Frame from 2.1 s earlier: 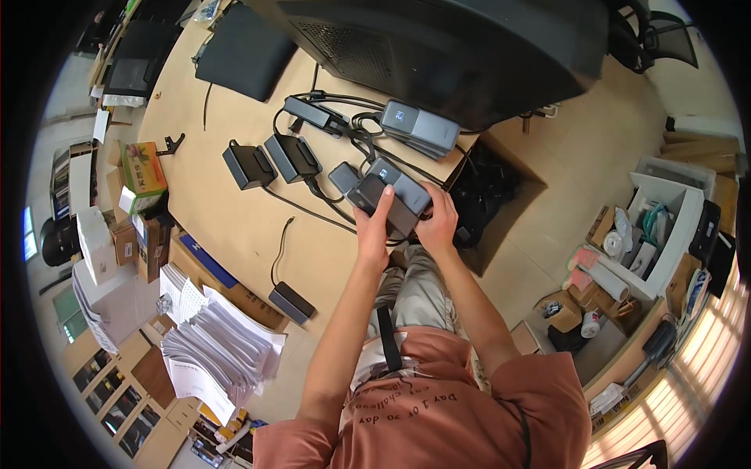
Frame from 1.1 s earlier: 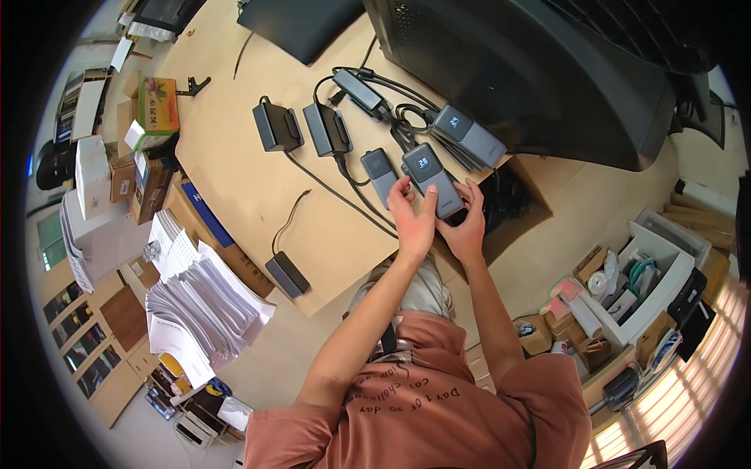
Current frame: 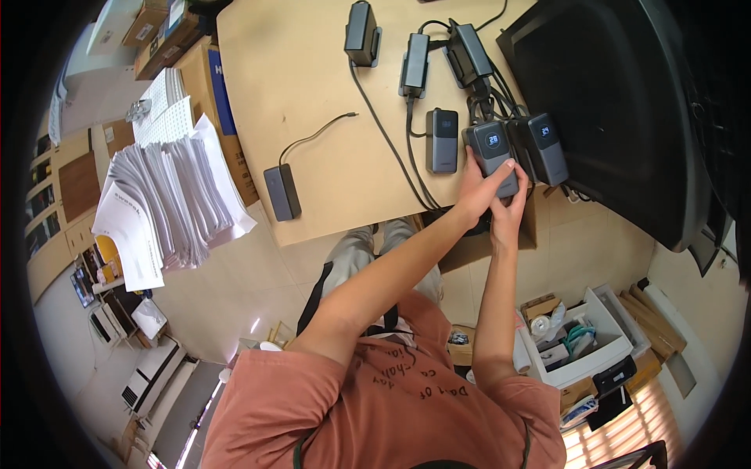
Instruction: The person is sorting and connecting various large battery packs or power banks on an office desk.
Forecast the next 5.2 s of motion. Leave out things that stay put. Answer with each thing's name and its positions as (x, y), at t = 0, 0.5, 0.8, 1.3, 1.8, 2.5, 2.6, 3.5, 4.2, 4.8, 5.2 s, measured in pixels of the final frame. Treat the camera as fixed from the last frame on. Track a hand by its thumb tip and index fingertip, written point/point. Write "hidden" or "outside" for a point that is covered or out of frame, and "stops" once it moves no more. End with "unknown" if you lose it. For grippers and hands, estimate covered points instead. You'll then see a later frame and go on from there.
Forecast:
grey power bank with short cable: (441, 141) (441, 141) (441, 141) (441, 141) (441, 141) (441, 141) (441, 136) (436, 255) (457, 273) (448, 274) (450, 272)
black power cord: (414, 164) (414, 164) (416, 176) (380, 183) (373, 179) (405, 160) stops
left hand: (508, 163)/(489, 150) (466, 211)/(450, 183) (356, 217)/(356, 211) (390, 221)/(395, 207) (370, 199)/(371, 200) (354, 236)/(352, 225) (356, 235)/(355, 226) (427, 74)/(394, 41) (406, 49)/(374, 22) (438, 270)/(435, 240) (405, 253)/(413, 239)
right hand: (484, 190)/(510, 164) (516, 218)/(519, 212) (424, 198)/(442, 185) (377, 189)/(375, 192) (464, 264)/(466, 267) (426, 151)/(459, 138) (426, 150)/(458, 138) (421, 278)/(452, 260) (439, 283)/(463, 277) (419, 290)/(453, 263) (425, 289)/(455, 266)

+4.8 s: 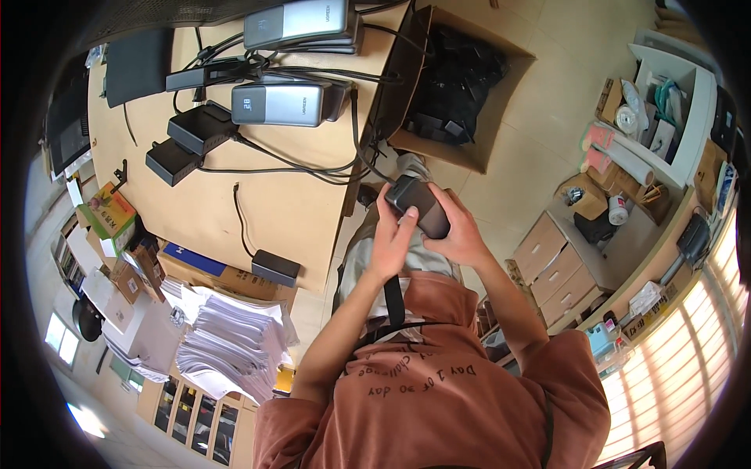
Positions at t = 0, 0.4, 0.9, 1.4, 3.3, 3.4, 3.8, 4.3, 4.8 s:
grey power bank with short cable: (419, 206) (430, 195) (446, 184) (444, 190) hidden hidden hidden hidden hidden
grey power bank with short cable: (276, 267) (276, 267) (276, 267) (276, 267) (276, 267) (276, 267) (283, 267) (281, 228) (283, 226)
left hand: (413, 209)/(391, 183) (384, 218)/(385, 195) (322, 214)/(326, 218) (325, 211)/(324, 215) (335, 274)/(327, 269) (330, 281)/(323, 277) (299, 282)/(305, 269) (271, 231)/(283, 205) (283, 223)/(287, 201)
right hand: (424, 238)/(429, 181) (438, 227)/(442, 177) (449, 215)/(460, 167) (441, 222)/(460, 170) (345, 241)/(340, 229) (322, 260)/(312, 241) (294, 264)/(287, 242) (289, 227)/(289, 195) (294, 221)/(290, 188)

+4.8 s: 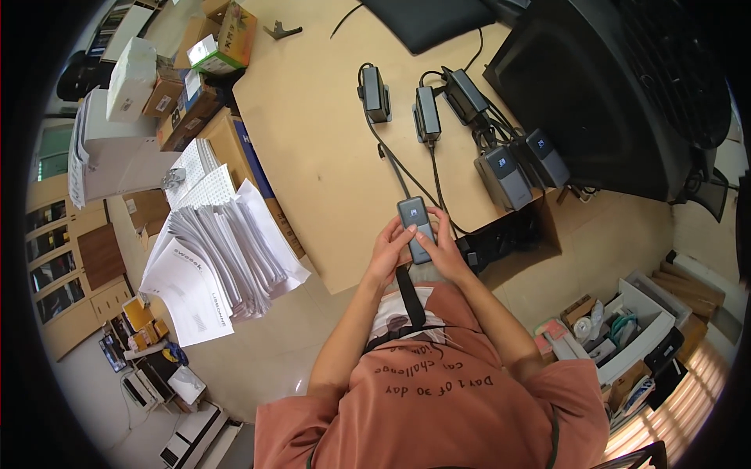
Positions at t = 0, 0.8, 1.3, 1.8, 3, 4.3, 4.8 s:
grey power bank with short cable: (417, 229) (407, 215) stops
left hand: (410, 226)/(411, 214) (406, 211)/(402, 202) (397, 222)/(385, 207) (402, 147)/(404, 125) (406, 153)/(430, 110) (327, 200)/(317, 183) unknown
right hand: (419, 232)/(427, 211) (435, 152)/(432, 146) (433, 147)/(435, 148) (428, 147)/(431, 146) (422, 145)/(430, 143) (498, 235)/(515, 231) (494, 226)/(500, 222)

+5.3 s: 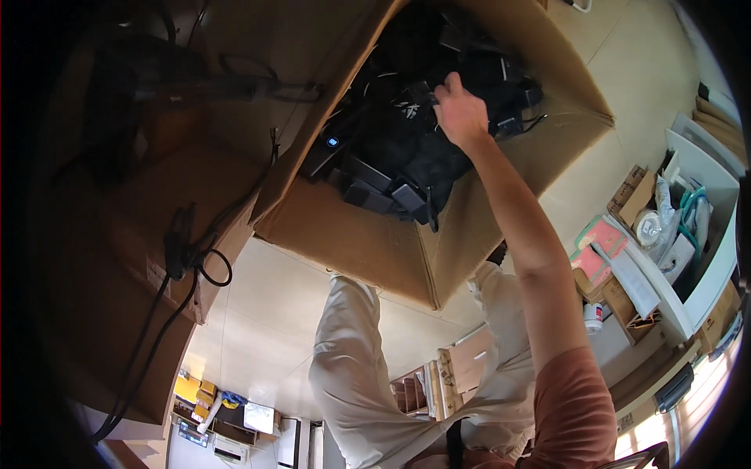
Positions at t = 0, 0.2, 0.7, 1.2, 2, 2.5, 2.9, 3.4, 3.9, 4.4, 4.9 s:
bunch of dark power banks: (427, 91) (439, 71) (436, 92) (472, 143) (399, 146) (398, 122) (470, 158) outside hidden (96, 420) hidden
right hand: (436, 103)/(437, 97) (451, 78)/(472, 61) (449, 107)/(458, 103) (492, 162)/(500, 140) (406, 160)/(403, 136) (395, 120)/(402, 125) (489, 164)/(488, 172) outside unknown

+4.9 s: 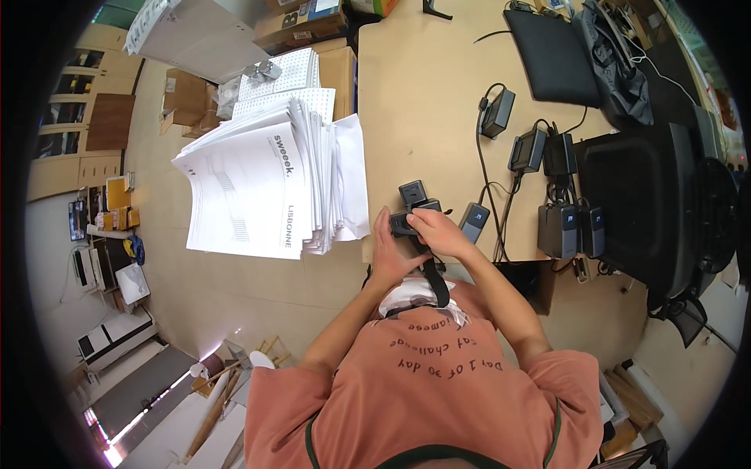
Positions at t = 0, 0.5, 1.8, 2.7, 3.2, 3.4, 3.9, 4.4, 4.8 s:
bunch of dark power banks: (413, 213) (420, 219) (423, 231) stops
grey power bank with short cable: hidden hidden (495, 250) (474, 236) (467, 232) (489, 236) (489, 236) (489, 236) (482, 229)
left hand: (426, 253)/(388, 210) (425, 255)/(408, 213) (486, 248)/(503, 260) (478, 253)/(460, 229) (465, 258)/(446, 229) (481, 248)/(480, 214) (501, 173)/(531, 153) (492, 210)/(495, 193) (469, 260)/(474, 248)
right hand: (408, 218)/(416, 231) (434, 205)/(438, 209) (540, 256)/(548, 234) (561, 200)/(550, 189) (510, 176)/(502, 179) (509, 172)/(500, 176) (507, 172)/(499, 176) (491, 195)/(492, 201) (489, 184)/(489, 193)

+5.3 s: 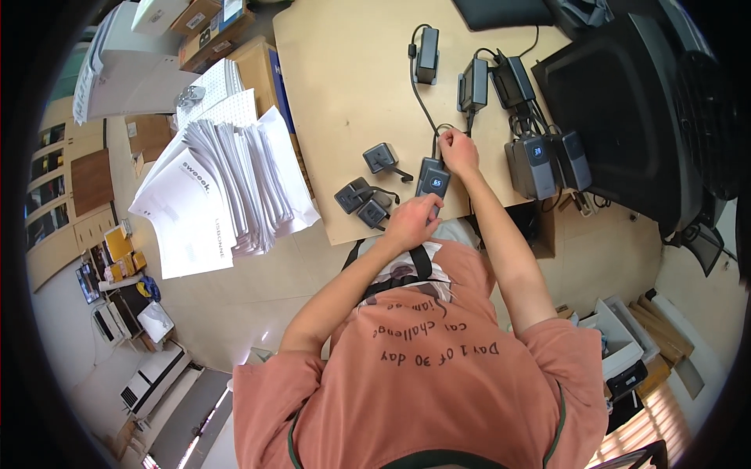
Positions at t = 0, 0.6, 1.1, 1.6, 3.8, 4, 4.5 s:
grey power bank with short cable: (434, 191) (432, 168) stops
grey power bank with short cable: (379, 158) (377, 149) (416, 159) (430, 208) (418, 208) stops
left hand: (436, 221)/(437, 207) (385, 164)/(369, 139) (408, 151)/(408, 150) (438, 177)/(429, 186) (439, 109)/(476, 86) stops
right hand: (442, 139)/(444, 139) (406, 166)/(412, 145) (407, 178)/(426, 143) (496, 161)/(481, 149) (462, 125)/(455, 131) (462, 126)/(454, 132) (466, 120)/(458, 126)

